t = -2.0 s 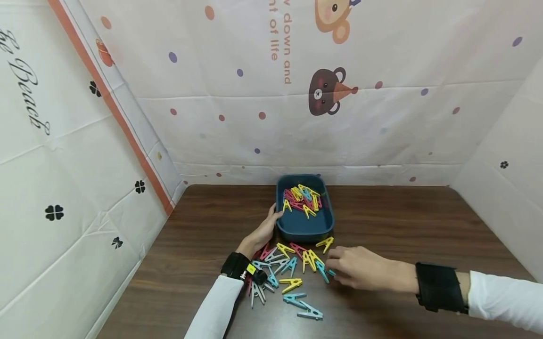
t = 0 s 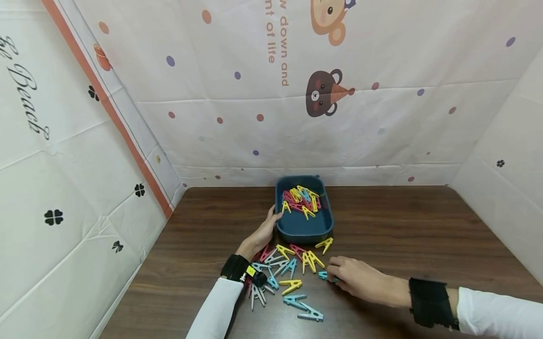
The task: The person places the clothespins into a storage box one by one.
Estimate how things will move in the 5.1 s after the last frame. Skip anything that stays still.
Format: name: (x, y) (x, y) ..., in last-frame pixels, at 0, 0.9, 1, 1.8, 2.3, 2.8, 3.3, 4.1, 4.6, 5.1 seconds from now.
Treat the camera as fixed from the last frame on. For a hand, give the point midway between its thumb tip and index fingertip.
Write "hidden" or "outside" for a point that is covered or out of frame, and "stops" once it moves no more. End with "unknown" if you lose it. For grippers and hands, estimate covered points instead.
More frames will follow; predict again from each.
turquoise clothespin: (327, 276) (300, 198) (300, 189) hidden hidden (313, 205) stops
yellow clothespin: (325, 245) (325, 245) (325, 245) (325, 245) (325, 245) (325, 245) (321, 246) hidden hidden (314, 157)
right hand: (336, 287) (307, 209) (305, 198) (304, 196) (305, 196) (309, 210) (327, 254) (334, 264) (341, 221) (311, 162)

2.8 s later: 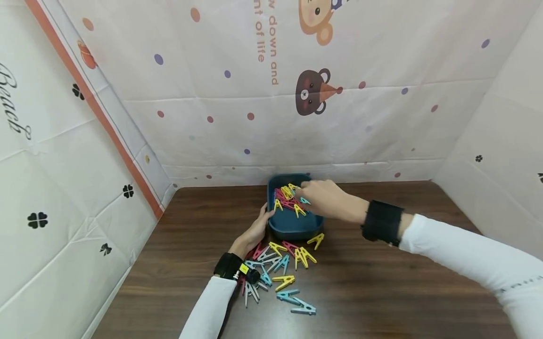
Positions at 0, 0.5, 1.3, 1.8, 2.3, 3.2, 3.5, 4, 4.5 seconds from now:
yellow clothespin: (316, 240) (313, 242) hidden hidden (304, 154) (304, 193) stops
right hand: (301, 207) (319, 249) (326, 259) (332, 217) (302, 159) (297, 182) (300, 189) (310, 248) (309, 268)

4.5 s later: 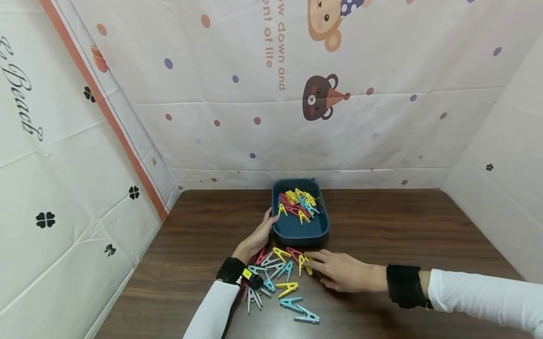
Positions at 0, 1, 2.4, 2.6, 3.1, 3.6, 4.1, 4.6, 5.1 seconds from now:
yellow clothespin: (309, 265) (312, 262) (294, 190) (293, 181) (299, 193) (302, 194) (302, 194) (302, 194) hidden
right hand: (313, 276) (307, 269) (289, 196) (290, 186) (302, 199) (315, 182) (324, 194) (322, 201) (322, 203)

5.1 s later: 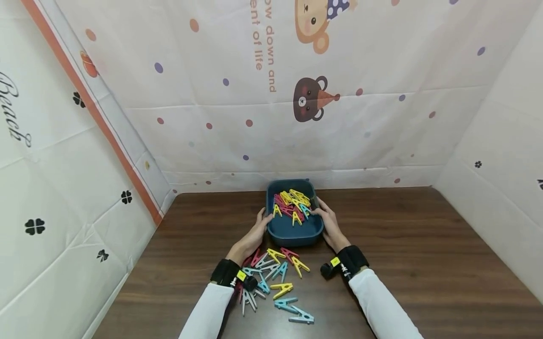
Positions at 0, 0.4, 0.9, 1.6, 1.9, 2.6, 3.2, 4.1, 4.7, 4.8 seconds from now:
red clothespin: hidden (243, 263) (242, 248) (242, 227) (275, 159) (290, 199) hidden hidden hidden hidden
red clothespin: (240, 295) (240, 295) (240, 295) (240, 295) (240, 295) (240, 295) (240, 295) (237, 265) (282, 164) (290, 167)
left hand: (269, 212) (265, 221) (248, 268) (246, 221) (277, 165) (293, 195) (233, 218) (236, 265) (284, 165) (292, 168)

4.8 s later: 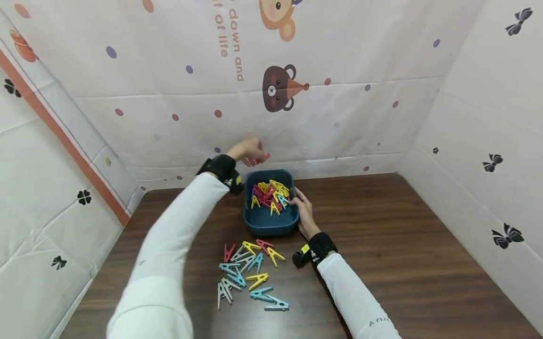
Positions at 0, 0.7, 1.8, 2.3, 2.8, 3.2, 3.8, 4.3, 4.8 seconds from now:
red clothespin: (261, 158) (262, 186) hidden hidden hidden hidden hidden hidden hidden
red clothespin: (228, 253) (228, 253) (229, 256) (229, 253) (245, 229) (256, 212) (271, 190) hidden hidden
left hand: (264, 159) (266, 179) (236, 263) (233, 260) unknown

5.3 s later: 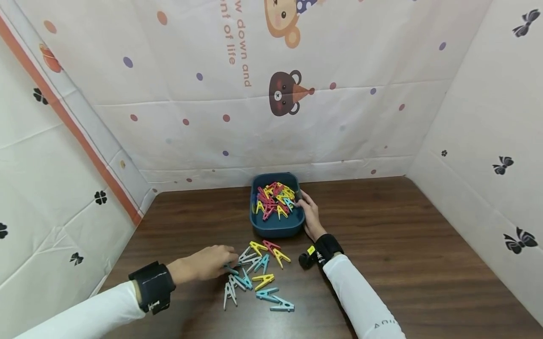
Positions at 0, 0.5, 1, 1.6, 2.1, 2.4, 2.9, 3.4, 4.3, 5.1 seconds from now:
light blue clothespin: (231, 269) hidden hidden (270, 192) (270, 192) (270, 192) (270, 192) (270, 192) hidden hidden
turquoise clothespin: (244, 281) (244, 281) (244, 281) (244, 281) (245, 283) (246, 284) (242, 278) (275, 159) (272, 190) (272, 190)

